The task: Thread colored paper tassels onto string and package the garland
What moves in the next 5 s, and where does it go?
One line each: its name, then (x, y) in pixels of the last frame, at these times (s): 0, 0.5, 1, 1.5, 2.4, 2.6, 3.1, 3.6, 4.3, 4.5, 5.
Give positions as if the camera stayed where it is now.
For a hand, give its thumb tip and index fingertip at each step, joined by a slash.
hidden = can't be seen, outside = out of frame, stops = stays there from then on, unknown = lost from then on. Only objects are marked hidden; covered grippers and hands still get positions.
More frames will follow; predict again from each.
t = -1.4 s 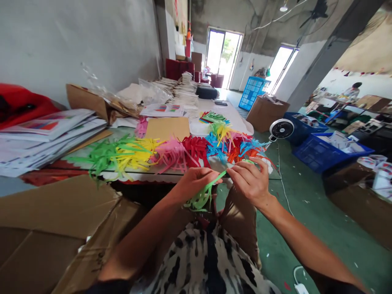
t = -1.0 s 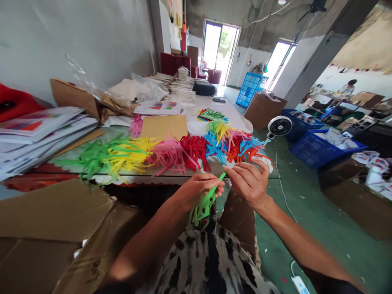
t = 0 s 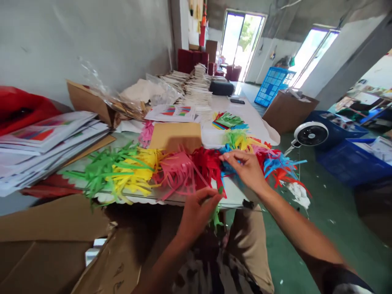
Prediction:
green paper tassel: (215, 216) (215, 217) (215, 218) (214, 218) (223, 225) (223, 226) (226, 228) (226, 229) (218, 220) (222, 219) (229, 215)
left hand: (223, 196)/(223, 200) (205, 217)/(207, 227) (209, 229)/(210, 239) (224, 214)/(224, 222) (230, 220)/(231, 229) (231, 221)/(231, 229) (234, 223)/(234, 232) (233, 222)/(234, 231) (232, 215)/(230, 215) (237, 216)/(236, 211) (233, 217)/(233, 221)
right hand: (223, 155)/(219, 160) (211, 140)/(210, 140) (206, 154)/(203, 154) (232, 206)/(229, 204) (240, 217)/(233, 217) (241, 218)/(237, 219) (241, 220)/(239, 221) (240, 222)/(238, 220) (238, 216)/(236, 207) (239, 212)/(238, 214) (243, 210)/(239, 204)

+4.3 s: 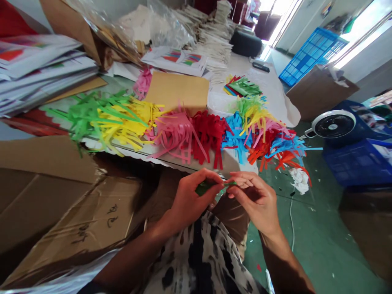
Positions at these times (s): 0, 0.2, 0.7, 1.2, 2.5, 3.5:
green paper tassel: (208, 188) (212, 188) (220, 186) (228, 174) (240, 109) hidden
left hand: (223, 185)/(221, 185) (229, 188)/(229, 183) (224, 187)/(223, 192) (211, 183)/(207, 189) (166, 171)/(164, 179) (101, 278)/(113, 281)
right hand: (230, 187)/(231, 178) (232, 184)/(230, 186) (237, 183)/(234, 176) (267, 163)/(262, 162) unknown

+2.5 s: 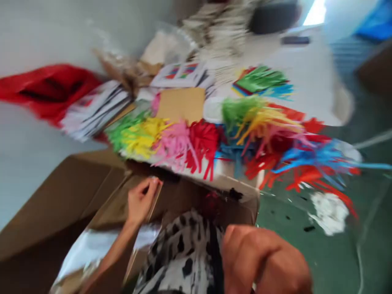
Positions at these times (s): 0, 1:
left hand: (158, 180)/(160, 185) (129, 245)/(136, 249)

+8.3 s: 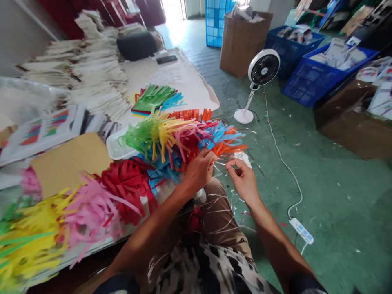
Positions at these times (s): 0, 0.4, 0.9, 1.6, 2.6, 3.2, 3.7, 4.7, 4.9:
white string: (228, 193) (230, 193) (224, 204) (213, 214) (199, 211) (201, 197) (202, 196) (195, 216) (195, 217)
orange paper tassel: (222, 149) (219, 148) (211, 158) (203, 185) (195, 192) (195, 194) (196, 194) (193, 203) (193, 204)
left hand: (211, 165)/(217, 160) (208, 161)/(212, 152) (215, 158)/(216, 157) (203, 178)/(204, 176) (179, 181)/(184, 179) (173, 179)/(179, 176) (173, 178)/(178, 179) (176, 188)/(179, 184) (176, 189)/(179, 185)
right hand: (227, 165)/(225, 169) (215, 155)/(214, 156) (217, 154)/(216, 156) (201, 172)/(201, 168) (186, 177)/(186, 180) (204, 170)/(204, 172) (206, 169)/(205, 173) (193, 185)/(197, 189) (192, 187)/(195, 191)

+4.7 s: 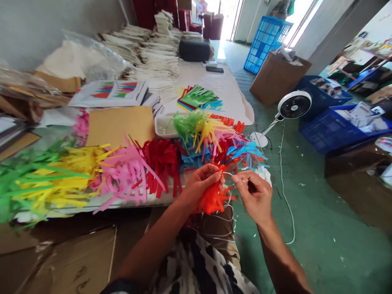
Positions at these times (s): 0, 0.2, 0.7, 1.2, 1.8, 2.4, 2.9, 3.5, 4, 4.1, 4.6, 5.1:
white string: (230, 204) (230, 205) (230, 211) (233, 210) (241, 206) (241, 204) (246, 202) (246, 211) (240, 215) (240, 215) (241, 216) (245, 216)
orange paper tassel: (213, 197) (212, 198) (215, 199) (218, 203) (223, 198) (225, 194) (227, 191) (226, 188) (222, 187) (222, 188) (224, 188) (226, 187)
left hand: (222, 175)/(218, 174) (223, 176)/(218, 174) (228, 180)/(221, 176) (233, 188)/(222, 180) (243, 180)/(234, 173) (238, 179)/(237, 172) (228, 178)/(231, 177) (232, 157)/(231, 158) (242, 157)/(242, 154) (242, 157)/(242, 154) (242, 159)/(238, 157) (244, 159)/(239, 156)
right hand: (235, 178)/(234, 183) (232, 179)/(232, 184) (231, 182)/(232, 189) (230, 182)/(225, 179) (250, 170)/(244, 170) (243, 175)/(240, 177) (265, 164)/(261, 170) (246, 165)/(243, 160) (243, 161)/(238, 153) (243, 161)/(238, 154) (241, 160)/(237, 158) (252, 162)/(250, 146)

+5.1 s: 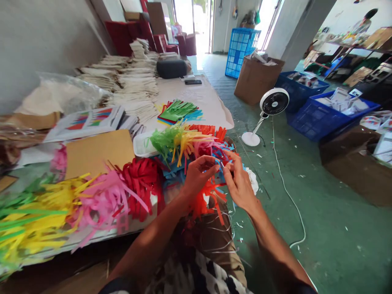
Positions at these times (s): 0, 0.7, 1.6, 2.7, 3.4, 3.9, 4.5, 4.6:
white string: (227, 227) (227, 228) (227, 227) (227, 227) (227, 225) (229, 217) (241, 201) (235, 202)
orange paper tassel: (205, 198) (206, 201) (206, 201) (205, 203) (207, 194) (211, 203) (218, 209) (218, 209)
blue paper tassel: (221, 163) (223, 163) (224, 166) (225, 172) (221, 173) (224, 181) (225, 187) (221, 188)
left hand: (220, 167)/(216, 163) (222, 168)/(221, 166) (225, 171)/(226, 170) (223, 173)/(226, 173) (206, 147)/(204, 151) (232, 165)/(230, 165) (223, 198)/(225, 184) (212, 196)/(216, 192)
right hand: (227, 168)/(224, 153) (223, 170)/(223, 154) (223, 172)/(223, 167) (228, 176)/(227, 178) (232, 165)/(226, 165) (229, 169)/(224, 170) (250, 161)/(238, 161) (242, 161)/(231, 162)

